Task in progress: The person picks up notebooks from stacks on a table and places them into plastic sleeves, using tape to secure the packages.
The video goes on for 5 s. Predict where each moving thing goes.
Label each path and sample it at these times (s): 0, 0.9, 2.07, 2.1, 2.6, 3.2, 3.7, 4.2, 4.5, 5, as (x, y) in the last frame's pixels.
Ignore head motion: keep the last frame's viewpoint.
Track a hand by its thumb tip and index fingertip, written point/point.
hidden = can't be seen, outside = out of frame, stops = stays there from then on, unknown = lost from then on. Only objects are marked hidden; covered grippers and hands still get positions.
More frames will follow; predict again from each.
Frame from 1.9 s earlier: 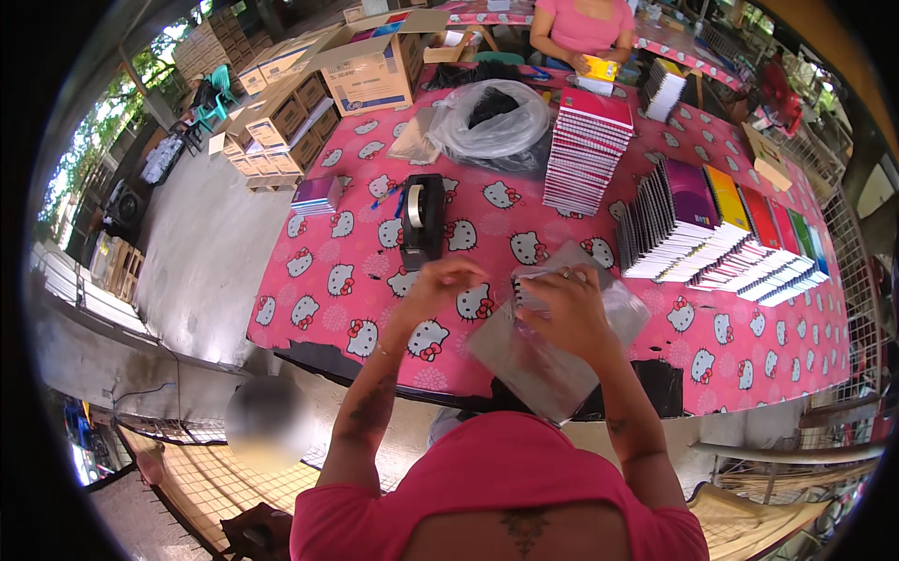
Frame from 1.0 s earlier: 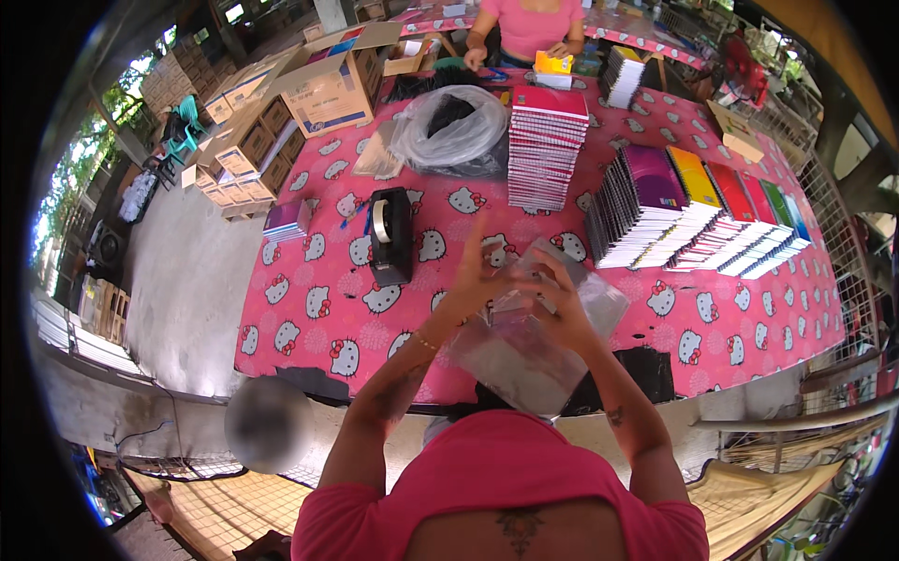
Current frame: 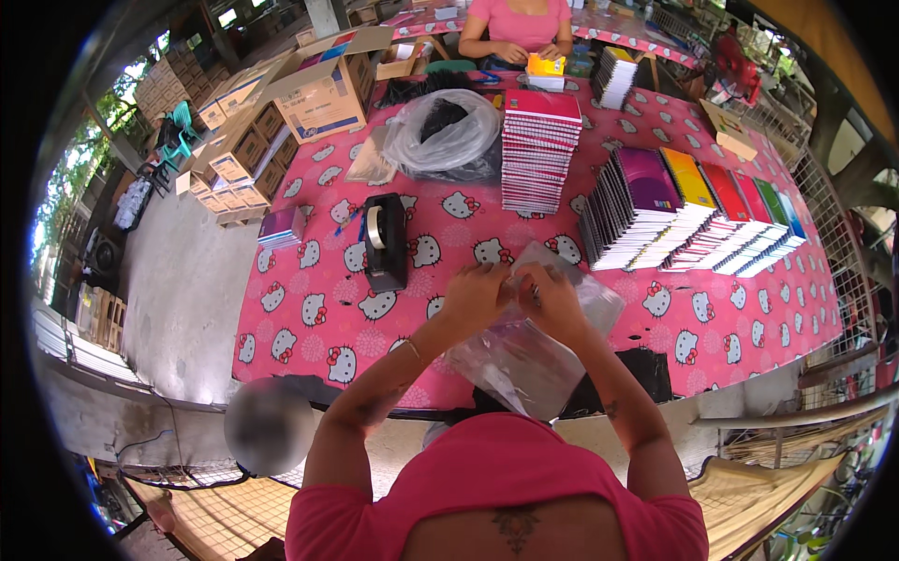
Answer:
plastic-wrapped notebook bundle: (514, 295) (510, 293) (513, 281) (513, 280) (506, 316) (504, 325) (503, 323) (501, 317) (515, 318) (507, 314)
left hand: (507, 295)/(505, 270) (368, 283)/(367, 283) (511, 301)/(482, 269) (503, 306)/(478, 279) (444, 294)/(443, 277) (376, 265)/(378, 269) (375, 285)/(376, 281) (468, 307)/(475, 300) (503, 309)/(509, 303) (492, 305)/(497, 283)
right hand: (524, 297)/(522, 271) (521, 288)/(524, 268) (507, 351)/(512, 328) (510, 345)/(513, 321) (533, 308)/(531, 284) (472, 334)/(475, 314) (477, 332)/(481, 311) (523, 331)/(546, 287) (517, 358)/(510, 325) (511, 306)/(512, 277)

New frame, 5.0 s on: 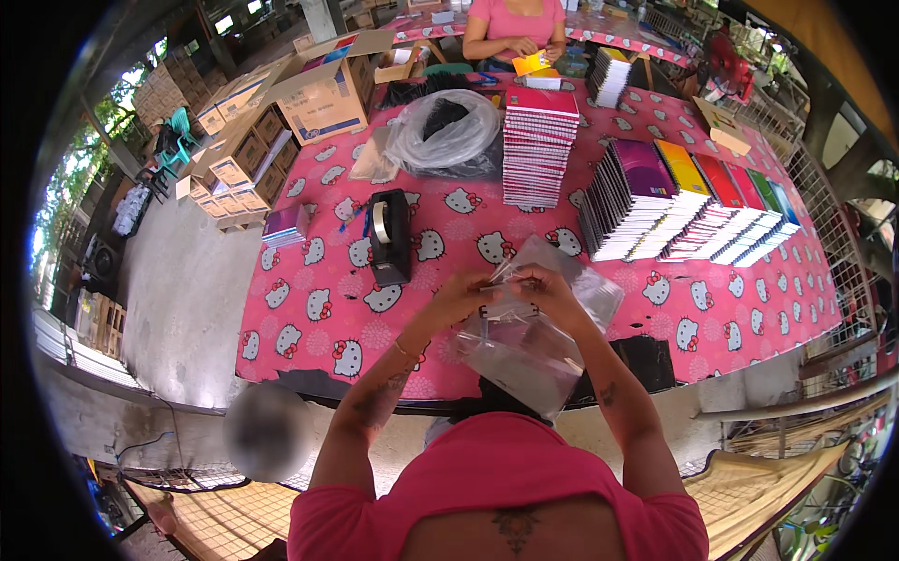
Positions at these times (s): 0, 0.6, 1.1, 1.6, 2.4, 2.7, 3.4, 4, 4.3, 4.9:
plastic-wrapped notebook bundle: (511, 304) (509, 315) (514, 306) (506, 309) (502, 310) (494, 327) (289, 217) (282, 216) stops
pile of clear plastic sheets: (538, 332) (538, 332) (538, 332) (538, 332) (538, 332) (538, 332) (523, 320) (518, 315) (519, 321) (503, 327)
left hand: (496, 295)/(500, 275) (506, 320)/(501, 304) (461, 276)/(447, 258) (373, 282)/(375, 284) (484, 305)/(490, 287) (464, 336)/(447, 295) (250, 232)/(256, 244) (476, 280)/(469, 284) (477, 287)/(473, 292) (541, 296)/(531, 286)
right hand: (515, 295)/(515, 267) (520, 324)/(518, 296) (520, 305)/(524, 283) (516, 304)/(522, 291) (519, 302)/(526, 288) (558, 296)/(555, 284) (568, 340)/(578, 318) (573, 308)/(575, 306) (573, 310)/(577, 317) (541, 313)/(553, 319)

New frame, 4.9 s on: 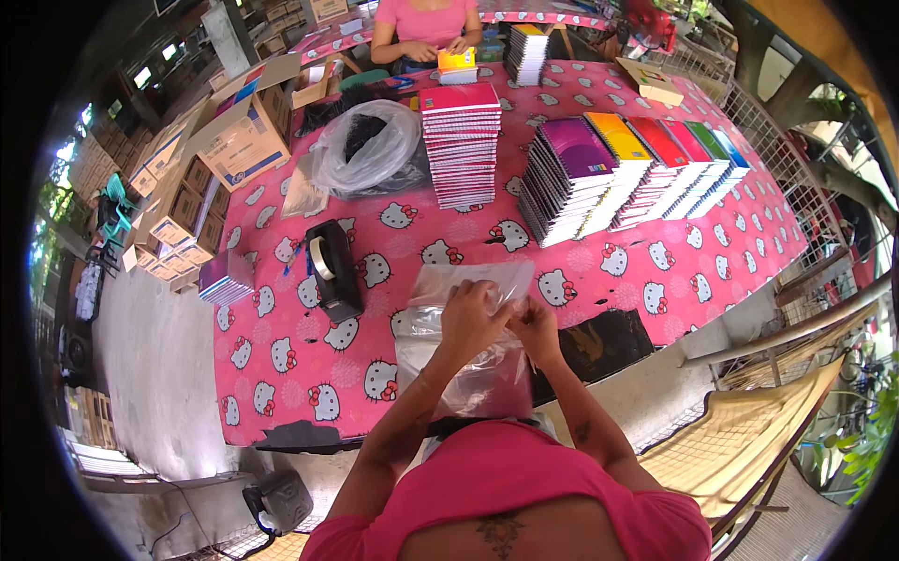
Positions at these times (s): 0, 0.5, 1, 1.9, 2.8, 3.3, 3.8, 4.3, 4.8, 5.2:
pile of clear plastic sheets: (466, 338) (473, 337) (462, 347) (456, 346) (693, 284) (725, 257) (735, 242) (749, 243) stops
single clear plastic sheet: (475, 309) (446, 307) (475, 293) (473, 281) (442, 285) (447, 291) (466, 289) (506, 283) stops
blue spiral notebook: (732, 150) (732, 150) (732, 150) (732, 150) (732, 150) (732, 150) (732, 150) (735, 149) (685, 262) (631, 267)
green spiral notebook: (708, 140) (708, 140) (708, 140) (708, 140) (708, 140) (708, 140) (708, 140) (713, 137) (747, 216) (652, 274)
left hand: (498, 297)/(485, 289) (431, 290)/(427, 287) (490, 305)/(487, 304) (484, 298)/(486, 295) (444, 262)/(436, 262) (474, 286)/(446, 270) (484, 290)/(464, 275) (711, 164)/(714, 150) (731, 207)/(739, 196) (646, 302)/(646, 283)
right hand: (502, 313)/(515, 316) (522, 301)/(526, 300) (513, 306)/(513, 302) (520, 304)/(517, 304) (735, 292)/(731, 294) (756, 277)/(752, 280) (727, 281)/(729, 270) (737, 176)/(734, 159) (673, 283)/(675, 267) (635, 319)/(635, 309)

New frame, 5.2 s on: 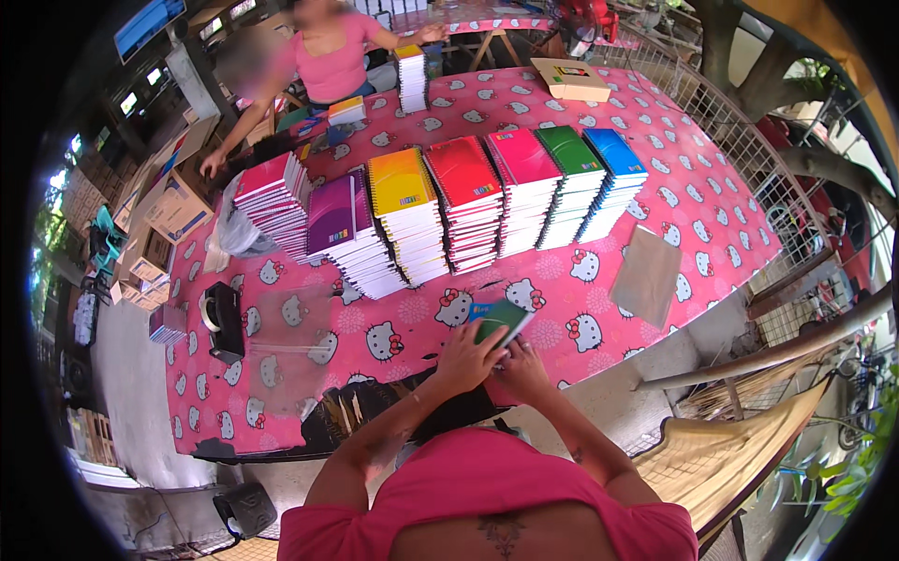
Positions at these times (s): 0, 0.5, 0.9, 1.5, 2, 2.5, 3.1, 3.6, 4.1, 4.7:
blue spiral notebook: (482, 314) (477, 372) hidden hidden hidden hidden hidden hidden hidden hidden
green spiral notebook: (500, 324) (468, 342) hidden hidden hidden hidden hidden hidden hidden hidden
red spiral notebook: (462, 171) (455, 168) (483, 356) (491, 363) (491, 363) (491, 363) (491, 363) (491, 363) hidden hidden
yellow spiral notebook: (400, 181) (389, 180) (459, 319) (446, 371) (446, 371) (446, 371) hidden hidden hidden hidden
pink spiral notebook: (523, 157) (523, 157) (523, 157) (521, 207) (492, 339) hidden hidden hidden hidden hidden
red spiral notebook: hidden hidden (463, 166) (451, 168) (462, 345) (421, 369) (421, 369) hidden hidden hidden
green spiral notebook: (569, 150) (569, 150) (569, 150) (569, 150) (574, 150) (469, 346) (469, 331) hidden hidden hidden
yellow spiral notebook: hidden hidden (399, 176) (399, 176) (399, 176) (426, 285) (447, 364) (447, 364) (457, 379) hidden
purple spiral notebook: (337, 212) (337, 212) (337, 212) (337, 212) (337, 212) (337, 212) (329, 212) (307, 303) (475, 333) (314, 381)
purple spiral notebook: hidden hidden hidden hidden hidden hidden hidden (402, 279) (487, 360) hidden
left hand: (499, 353)/(502, 331) (414, 211)/(411, 187) (450, 366)/(457, 351) (444, 196)/(441, 175) (489, 275)/(474, 258) (458, 287)/(442, 289) (314, 231)/(294, 222) (303, 322)/(288, 281) (460, 339)/(456, 326) (303, 420)/(276, 392)
right hand: (495, 369)/(499, 358) (480, 212)/(469, 187) (509, 328)/(494, 318) (533, 261)/(529, 240) (578, 210)/(573, 167) (508, 321)/(501, 316) (479, 225)/(472, 196) (441, 312)/(415, 298) (485, 331)/(492, 326) (334, 362)/(335, 357)

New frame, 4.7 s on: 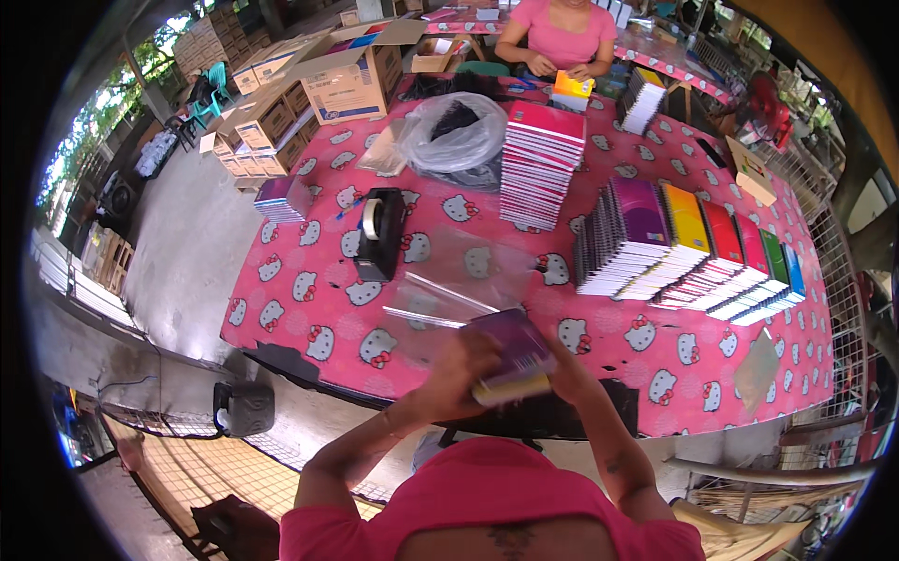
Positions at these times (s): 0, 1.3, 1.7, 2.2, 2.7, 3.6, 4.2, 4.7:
single clear plastic sheet: (457, 292) (457, 292) (457, 292) (457, 292) (463, 300) (474, 311) (465, 308) (467, 306)
blue spiral notebook: hidden (440, 357) (441, 356) (451, 356) (376, 260) (475, 301) stops
purple spiral notebook: (506, 349) (445, 320) (446, 320) hidden hidden hidden hidden hidden
left hand: (490, 389)/(492, 352) (448, 363)/(432, 308) (450, 367)/(439, 316) (461, 366)/(451, 315) (349, 243)/(358, 255) (461, 274)/(441, 293) (413, 351)/(416, 335) (418, 339)/(422, 335)
right hand: (537, 338)/(524, 331) (436, 363)/(477, 308) (432, 365)/(463, 316) (441, 362)/(457, 316) (499, 307)/(500, 296) (517, 315)/(524, 308) (481, 385)/(480, 366) (497, 374)/(496, 365)

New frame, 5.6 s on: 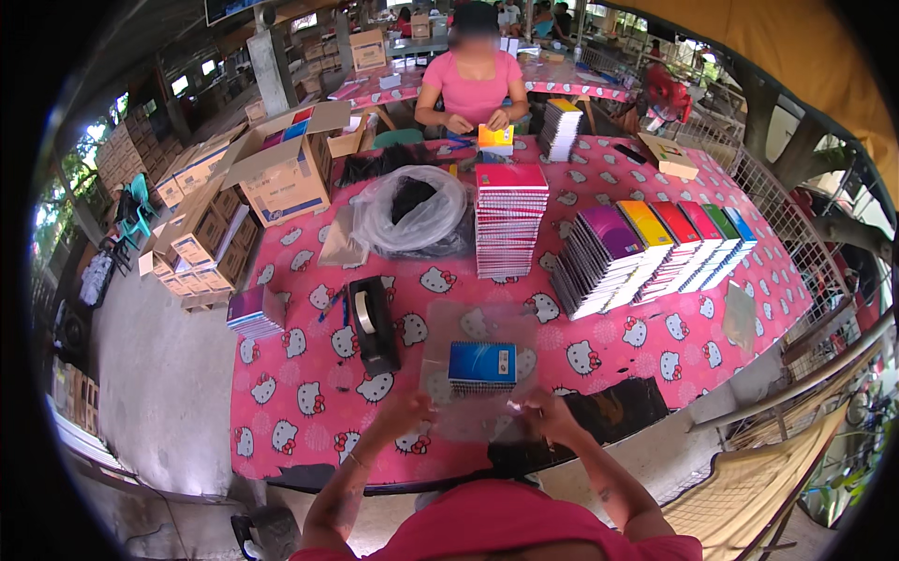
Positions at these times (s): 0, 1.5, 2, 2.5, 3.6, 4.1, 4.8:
left hand: (433, 405)/(430, 401) (478, 320)/(481, 312) (470, 349)/(472, 337) (477, 375)/(478, 357) (361, 377)/(362, 377) (477, 360)/(463, 366) (455, 376)/(451, 362)
right hand: (530, 403)/(527, 400) (466, 409)/(470, 376) (467, 407)/(467, 374) (476, 394)/(477, 361) (491, 390)/(486, 370) (490, 389)/(487, 371) (499, 301)/(491, 321)

